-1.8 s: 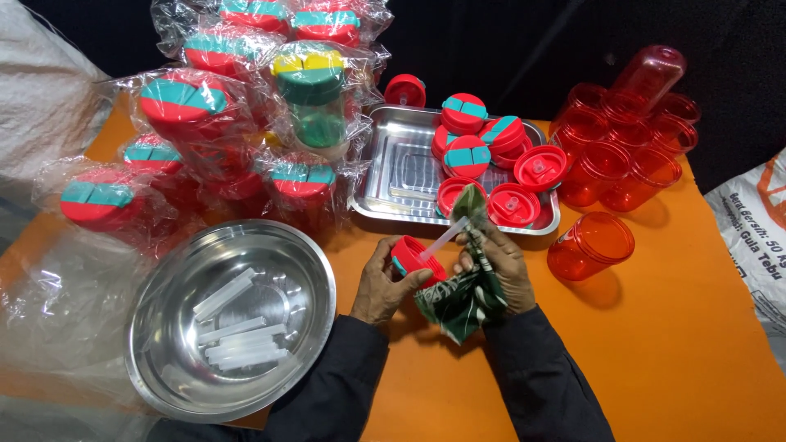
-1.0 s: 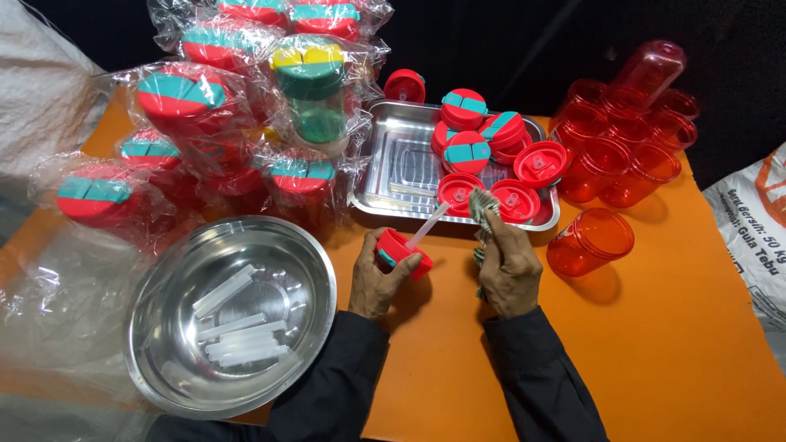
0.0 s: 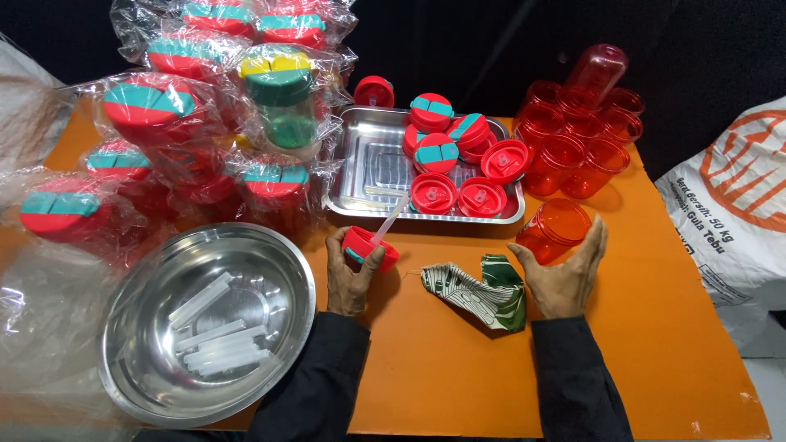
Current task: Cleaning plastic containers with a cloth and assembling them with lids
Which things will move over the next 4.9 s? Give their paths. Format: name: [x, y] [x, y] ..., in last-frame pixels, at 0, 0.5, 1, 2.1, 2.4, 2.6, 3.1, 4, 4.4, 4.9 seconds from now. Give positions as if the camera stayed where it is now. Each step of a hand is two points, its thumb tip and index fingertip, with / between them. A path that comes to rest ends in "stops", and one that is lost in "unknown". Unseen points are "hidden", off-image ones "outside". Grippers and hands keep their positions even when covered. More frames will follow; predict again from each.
red and teal lid with straw: [368, 249] [370, 254] [322, 272] [385, 237] [380, 241] [374, 244] [375, 246] [373, 250] stops
translucent red cup: [553, 232] [552, 235] [439, 258] [395, 270] [391, 273] [381, 279] [368, 275] stops
left hand: [384, 248]/[355, 230] [395, 263]/[358, 229] [323, 289]/[286, 242] [411, 257]/[374, 205] [412, 260]/[353, 195] [409, 267]/[337, 213] [404, 271]/[345, 230] [402, 267]/[351, 232] stops
right hand: [512, 244]/[599, 216] [526, 239]/[600, 221] [417, 279]/[474, 222] [376, 262]/[401, 227] [378, 263]/[403, 223] [379, 265]/[402, 221] [389, 306]/[405, 222] [389, 281]/[340, 226] [363, 279]/[383, 223] [365, 273]/[378, 222]

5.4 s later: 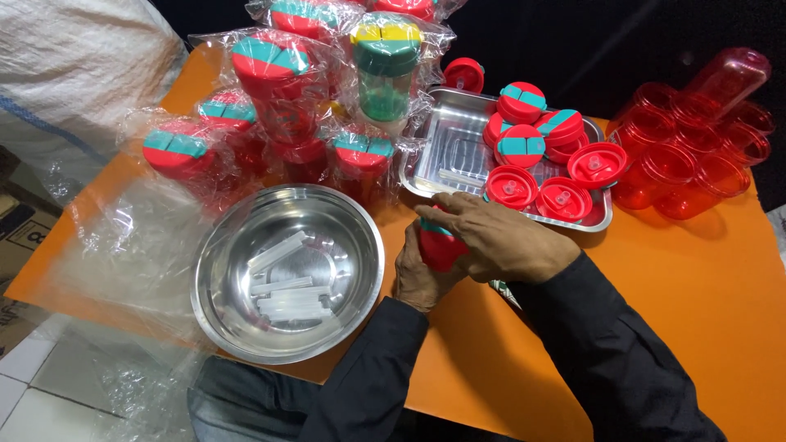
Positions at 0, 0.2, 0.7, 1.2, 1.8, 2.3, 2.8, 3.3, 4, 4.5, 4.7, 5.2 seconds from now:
red and teal lid with straw: [442, 236] [443, 234] [444, 242] [441, 238] [446, 239] [453, 235] [457, 233] [484, 227] stops
translucent red cup: [437, 262] [434, 260] [436, 266] [436, 267] [437, 263] [442, 264] [445, 264] [468, 258] [464, 250] stops
left hand: [473, 258]/[425, 219] [469, 250]/[426, 218] [478, 267]/[425, 221] [452, 243]/[427, 215] [471, 264]/[423, 219] [474, 266]/[423, 221] [478, 270]/[429, 215] [451, 287]/[443, 226] [458, 290]/[444, 248] [414, 331]/[415, 317] [365, 334]/[362, 328] [222, 295]/[134, 273]
right hand: [461, 269]/[424, 218] [439, 259]/[436, 209] [449, 280]/[415, 195] [427, 256]/[447, 199] [446, 278]/[430, 199] [469, 261]/[505, 203] [489, 294]/[510, 256] [468, 275]/[481, 259] [466, 278]/[480, 270] [450, 295]/[457, 300] [405, 307]/[410, 298] [271, 286]/[248, 235]

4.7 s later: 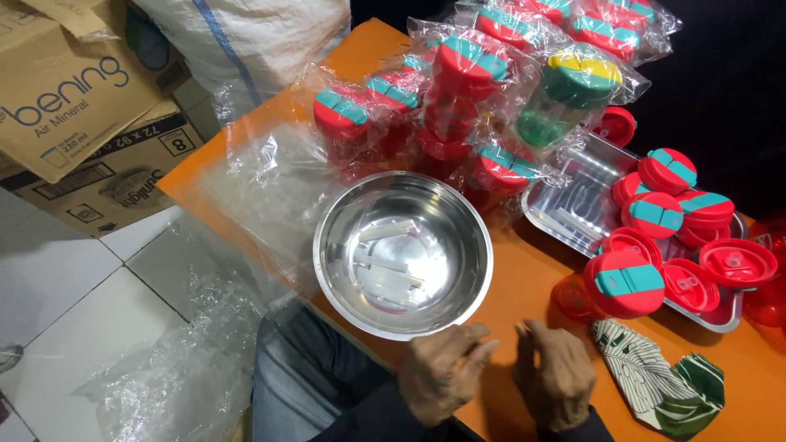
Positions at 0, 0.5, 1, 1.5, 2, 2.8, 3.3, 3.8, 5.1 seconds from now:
clear plastic bag: hidden [274, 183] [289, 195] [385, 225] [435, 249] [621, 414] [525, 383] [494, 342] [526, 368]
left hand: [494, 342]/[488, 335] [355, 253]/[306, 207] [346, 236]/[343, 229] [341, 235]/[338, 217] [357, 234]/[359, 231] [549, 385]/[544, 294] [485, 280]/[483, 281] [434, 229]/[433, 231] [490, 409]/[475, 314]
right hand: [521, 330]/[527, 323] [400, 261]/[405, 209] [377, 237]/[367, 223] [463, 250]/[449, 228] [520, 287]/[522, 276] [676, 376]/[636, 383] [588, 335]/[578, 330] [523, 379]/[515, 364] [568, 384]/[561, 375]

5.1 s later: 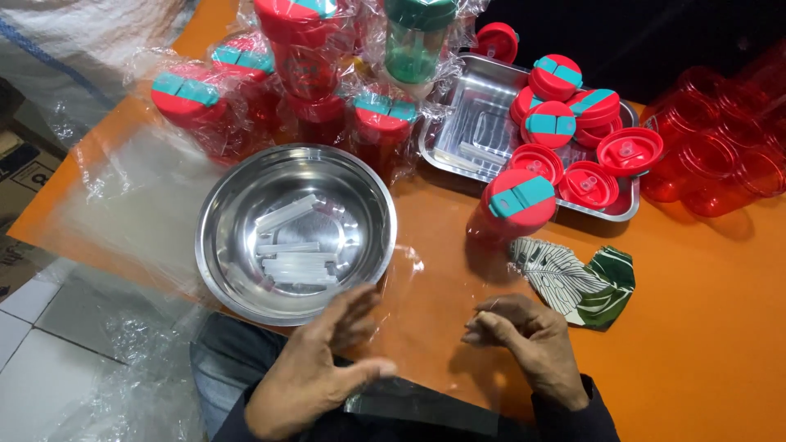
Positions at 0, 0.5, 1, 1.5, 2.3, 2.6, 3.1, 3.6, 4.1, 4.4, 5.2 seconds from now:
red and teal lid with straw: [521, 200] [521, 200] [521, 200] [521, 200] [521, 200] [521, 200] [514, 204] [527, 204] [565, 184] [516, 206] [505, 202]
translucent red cup: [493, 226] [493, 226] [493, 226] [493, 226] [493, 226] [493, 226] [490, 230] [502, 228] [504, 224] [488, 250] [469, 248]
clear plastic bag: [430, 319] [446, 320] [449, 321] [461, 332] [460, 332] [458, 330] [460, 325] [462, 311] [469, 302] [478, 302] [478, 300]
left hand: [397, 372]/[376, 280] [436, 306]/[442, 275] [434, 303]/[437, 304] [448, 340]/[458, 343] [447, 337]/[454, 339] [446, 329]/[449, 340] [433, 320]/[455, 318] [442, 289]/[452, 301] [479, 283]/[465, 276] [500, 286]/[470, 269] [516, 276]/[435, 181]
right hand: [485, 318]/[479, 311] [460, 363]/[464, 345] [492, 274]/[496, 273] [489, 290]/[487, 294] [499, 276]/[491, 292] [556, 260]/[534, 267] [532, 254]/[504, 167] [514, 238]/[536, 180] [535, 242]/[560, 147] [495, 254]/[521, 168] [479, 253]/[504, 168]

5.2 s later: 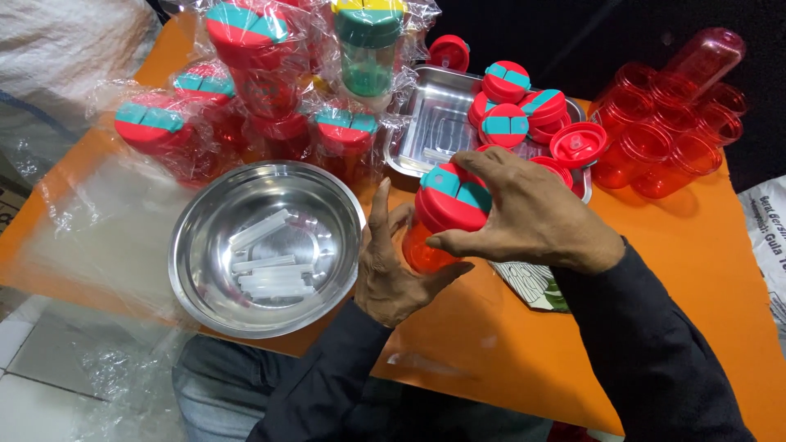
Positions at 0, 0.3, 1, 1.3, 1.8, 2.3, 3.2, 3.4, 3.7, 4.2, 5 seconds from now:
red and teal lid with straw: [454, 196] [446, 204] [468, 187] [466, 191] [459, 197] [445, 221] [445, 245] [446, 247] [447, 246] [448, 240] [443, 254]
translucent red cup: [430, 243] [419, 242] [432, 234] [430, 237] [428, 242] [424, 252] [437, 277] [440, 279] [439, 279] [439, 272] [432, 281]
clear plastic bag: [436, 289] [430, 284] [433, 263] [435, 265] [427, 254] [422, 247] [441, 266] [443, 268] [444, 267] [448, 251] [449, 234]
left hand: [471, 263]/[385, 182] [466, 245]/[371, 173] [462, 288]/[402, 180] [457, 274]/[402, 179] [450, 285]/[407, 192] [453, 260]/[408, 182] [450, 247]/[417, 210] [450, 248]/[414, 209] [451, 248]/[415, 212] [443, 233]/[416, 209] [417, 185]/[414, 177]
right hand: [434, 246]/[452, 166] [427, 264]/[436, 168] [447, 232]/[462, 151] [447, 241]/[461, 151] [437, 237]/[453, 165] [432, 275]/[441, 186] [479, 231]/[462, 211] [477, 234]/[466, 228] [481, 225]/[466, 220] [509, 206]/[498, 200] [512, 173]/[506, 165]

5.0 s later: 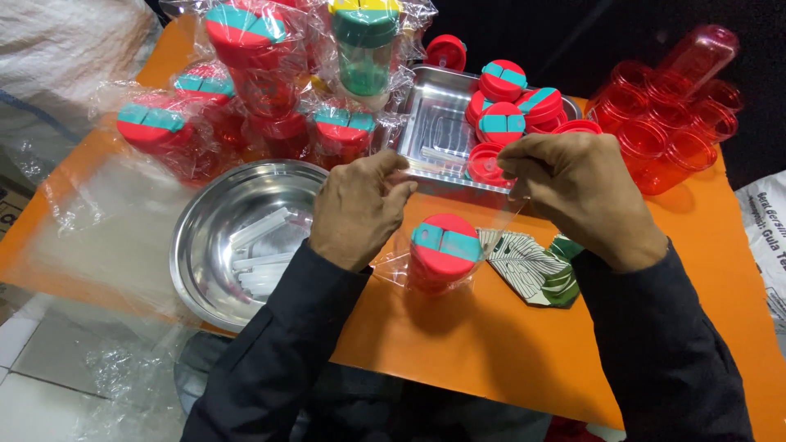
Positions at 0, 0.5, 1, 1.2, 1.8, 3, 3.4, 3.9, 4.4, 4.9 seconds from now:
clear plastic bag: [442, 230] [438, 231] [435, 260] [439, 261] [442, 262] [442, 240] [442, 234] stops
left hand: [410, 182]/[407, 174] [408, 245]/[413, 234] [437, 244]/[432, 232] [436, 250]/[429, 235] [443, 248]/[438, 239] [402, 228]/[404, 241] [397, 221]/[399, 220] [399, 225]/[406, 213] [399, 220]/[389, 226] [399, 228]/[395, 213]
right hand: [503, 168]/[497, 161] [485, 174]/[473, 192] [440, 284]/[450, 231] [434, 292]/[432, 253] [437, 277]/[424, 247] [523, 233]/[530, 250] [536, 241]/[531, 236] [549, 228]/[534, 221] [541, 232]/[534, 222] [559, 224]/[549, 210]

